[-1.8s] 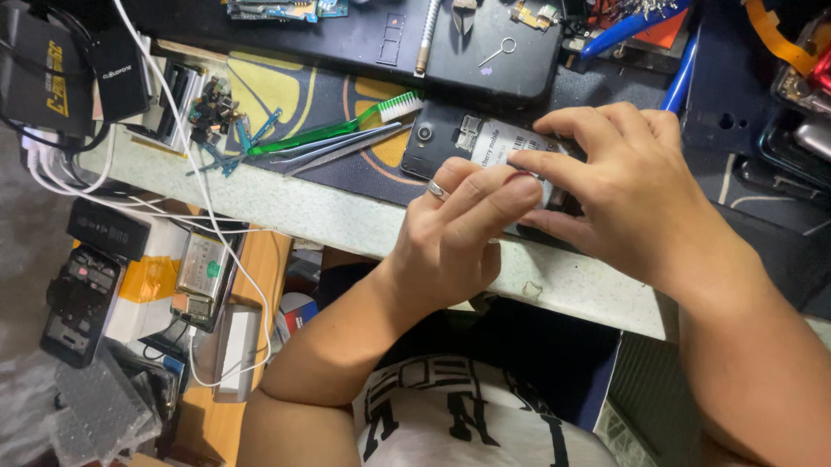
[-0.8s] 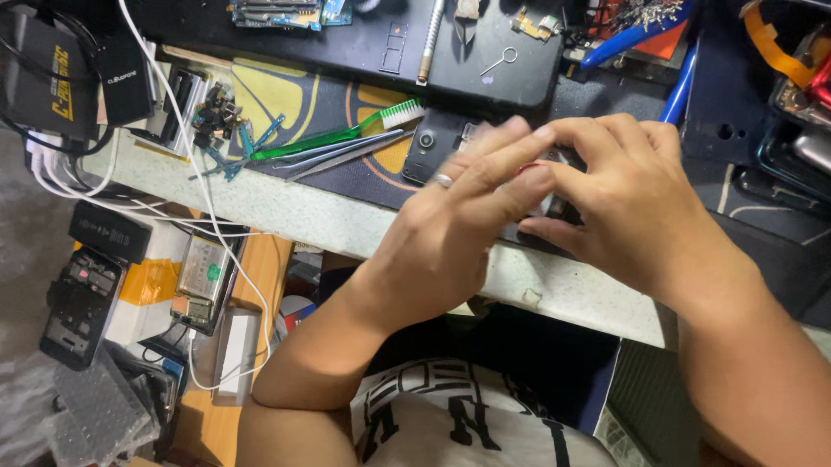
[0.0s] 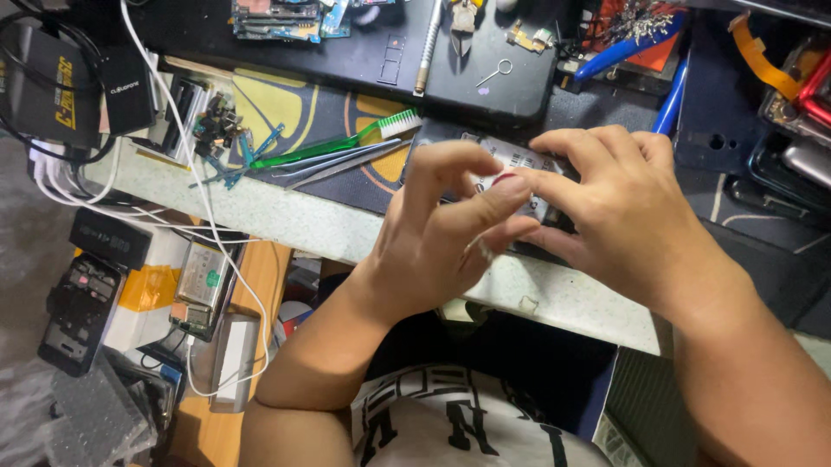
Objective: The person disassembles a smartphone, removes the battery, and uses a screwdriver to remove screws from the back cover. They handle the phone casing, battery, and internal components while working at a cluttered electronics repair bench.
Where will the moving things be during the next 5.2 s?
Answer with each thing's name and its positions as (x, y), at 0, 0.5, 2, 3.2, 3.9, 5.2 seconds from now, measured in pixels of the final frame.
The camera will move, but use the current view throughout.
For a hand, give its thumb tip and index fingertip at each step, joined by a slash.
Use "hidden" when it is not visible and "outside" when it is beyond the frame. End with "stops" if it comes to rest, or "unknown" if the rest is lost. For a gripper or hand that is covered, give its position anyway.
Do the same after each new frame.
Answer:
silver precision screwdriver with red cap: (508, 185) (512, 194) hidden (461, 201) (547, 228) (558, 226)
left hand: (521, 218)/(522, 188) (510, 216)/(521, 195) (515, 225)/(505, 184) (497, 210)/(430, 167) (544, 240)/(546, 220) (550, 243)/(572, 228)
right hand: (532, 232)/(525, 179) (541, 218)/(530, 172) (545, 203)/(537, 182) (518, 230)/(531, 218) (564, 186)/(559, 173) (571, 185)/(559, 172)

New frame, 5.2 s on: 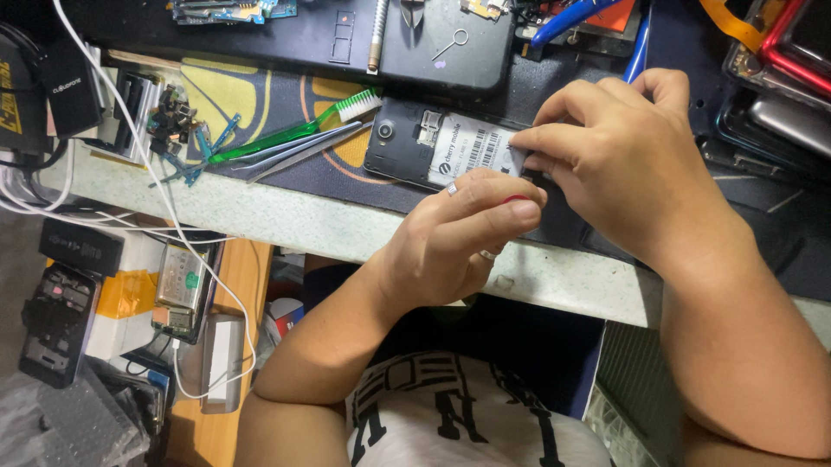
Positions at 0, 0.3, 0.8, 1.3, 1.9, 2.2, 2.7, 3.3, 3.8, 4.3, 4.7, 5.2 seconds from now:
silver precision screwdriver with red cap: (521, 202) (526, 203) (536, 205) (547, 207) (538, 219) (538, 214) (546, 197) (484, 170) (455, 145) (575, 81) (591, 62) (595, 74)
left hand: (516, 221)/(531, 204) (522, 226)/(565, 209) (537, 227)/(567, 203) (533, 234)/(574, 222) (527, 242)/(581, 233) (532, 229)/(581, 226) (544, 227)/(570, 203) (509, 190)/(459, 131) (496, 164)/(422, 93) (576, 114)/(603, 21) (567, 115)/(605, 42) (571, 135)/(609, 58)
right hand: (537, 158)/(524, 145) (539, 164)/(524, 144) (542, 166)/(523, 153) (545, 162)/(539, 158) (544, 170)/(532, 160) (547, 166)/(531, 159) (560, 149)/(546, 147) (538, 207)/(540, 190) (552, 175)/(568, 142) (565, 177)/(591, 112) (562, 170)/(596, 98) (558, 171)/(599, 103)

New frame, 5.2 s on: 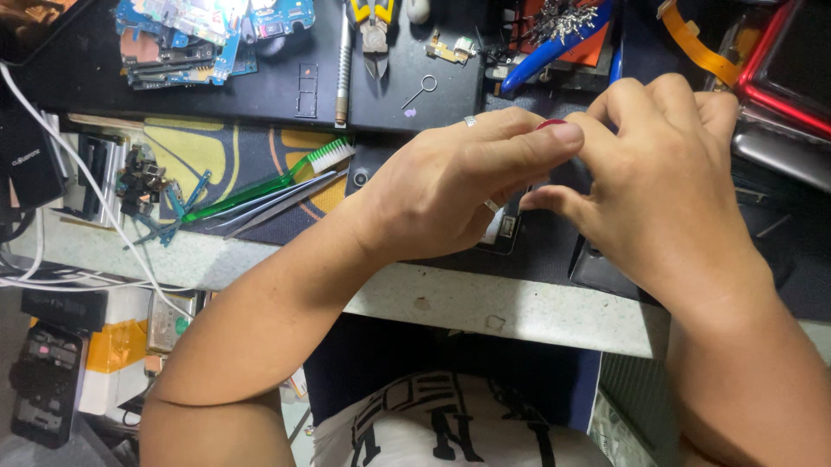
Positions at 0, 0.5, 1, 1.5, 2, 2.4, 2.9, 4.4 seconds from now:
left hand: (536, 181)/(551, 131) (532, 179)/(552, 134) (530, 186)/(582, 128) (541, 179)/(561, 132) (534, 179)/(565, 143) (536, 171)/(569, 132) (527, 183)/(568, 151) (544, 179)/(568, 134)
right hand: (533, 206)/(565, 140) (532, 207)/(569, 143) (535, 204)/(569, 137) (541, 199)/(575, 140) (553, 172)/(574, 147) (550, 176)/(568, 150) (542, 169)/(560, 151) (537, 176)/(552, 157)

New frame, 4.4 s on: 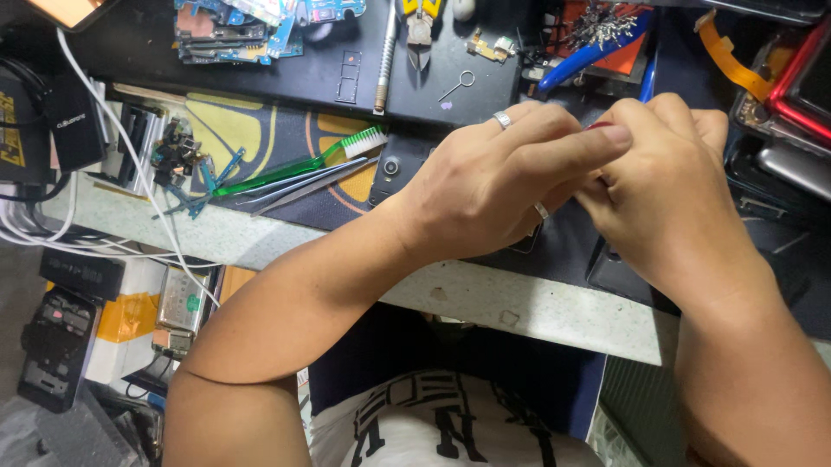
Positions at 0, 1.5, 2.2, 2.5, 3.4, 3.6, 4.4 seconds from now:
black smartphone with white battery label: (461, 193) (462, 190) (460, 193) (463, 199) (475, 209) stops
silver precision screwdriver with red cap: (591, 137) (496, 108) (505, 116) (518, 119) (543, 144) (540, 144) (512, 138)
left hand: (579, 176)/(617, 128) (500, 133)/(504, 86) (496, 135)/(506, 98) (500, 155)/(529, 111) (522, 178)/(552, 139) (533, 193)/(553, 135) (518, 167)/(535, 125)
right hand: (565, 177)/(582, 159) (522, 238)/(544, 159) (507, 256)/(519, 151) (508, 258)/(530, 157) (545, 261)/(546, 181) (536, 249)/(536, 184) (538, 240)/(537, 193)

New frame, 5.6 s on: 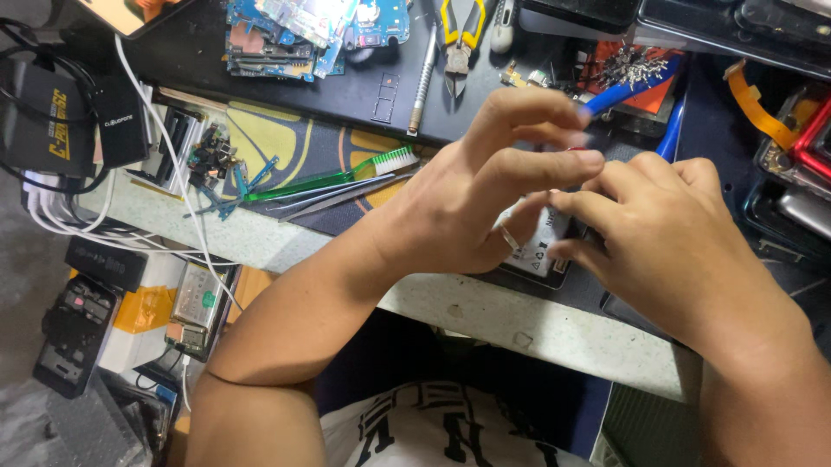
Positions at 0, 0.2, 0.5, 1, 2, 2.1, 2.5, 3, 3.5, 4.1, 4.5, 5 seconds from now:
black smartphone with white battery label: (499, 228) (499, 230) (509, 237) (513, 238) (515, 236) (517, 238) (513, 245) (513, 245) (513, 245) (508, 244) (514, 244) (515, 246)
silver precision screwdriver with red cap: (566, 163) (577, 172) (589, 202) (598, 189) (558, 159) (562, 160) (544, 157) (548, 157) (539, 153) (518, 136) (497, 151) (486, 152)
left hand: (554, 195)/(584, 160) (549, 200)/(586, 174) (555, 216)/(606, 208) (572, 215)/(620, 190) (573, 193)/(560, 121) (574, 195)/(554, 119) (566, 180)/(542, 105) (567, 183)/(535, 108) (556, 177)/(521, 105) (539, 160)/(504, 89) (500, 170)/(492, 126) (490, 174)/(471, 124)
right hand: (559, 251)/(566, 215) (566, 227)/(571, 215) (587, 214)/(587, 218) (575, 225)/(584, 224) (568, 227)/(578, 212) (562, 228)/(574, 210) (565, 210)/(582, 208) (565, 209)/(582, 205) (599, 193)/(632, 205) (550, 221)/(556, 212) (565, 211)/(568, 209) (561, 215)/(565, 213)

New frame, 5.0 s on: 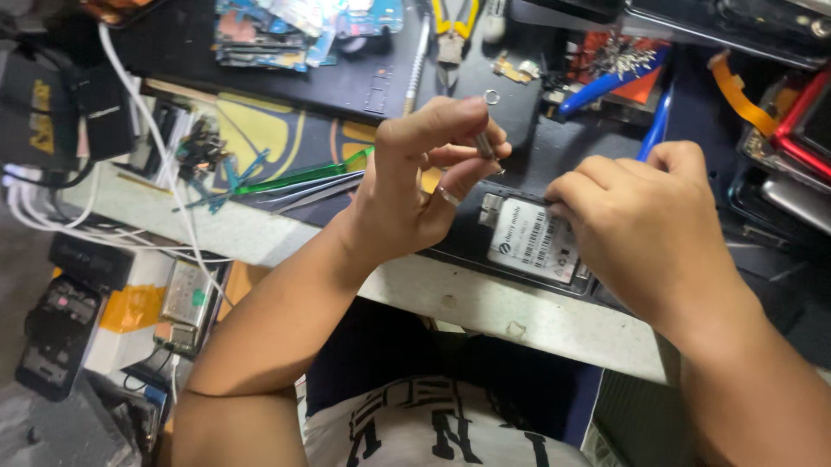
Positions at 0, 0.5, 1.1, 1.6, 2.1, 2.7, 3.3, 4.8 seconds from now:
black smartphone with white battery label: (512, 236) (515, 239) (527, 240) (530, 242) (517, 231) (507, 234) stops
silver precision screwdriver with red cap: (483, 140) (494, 161) (437, 184) (474, 202) (456, 151) (331, 192) (360, 209) (357, 209)
left hand: (487, 163)/(469, 110) (497, 182)/(495, 137) (458, 193)/(402, 173) (477, 220)/(482, 189) (465, 170)/(464, 145) (358, 197)/(288, 165) (350, 228)/(351, 212) (328, 194)/(341, 169)
right hand: (558, 205)/(561, 203) (556, 206)/(560, 202) (572, 230)/(580, 216) (571, 225)/(577, 209) (561, 212)/(564, 197) (534, 232)/(562, 208) (522, 274)/(528, 179) (520, 284)/(528, 183)

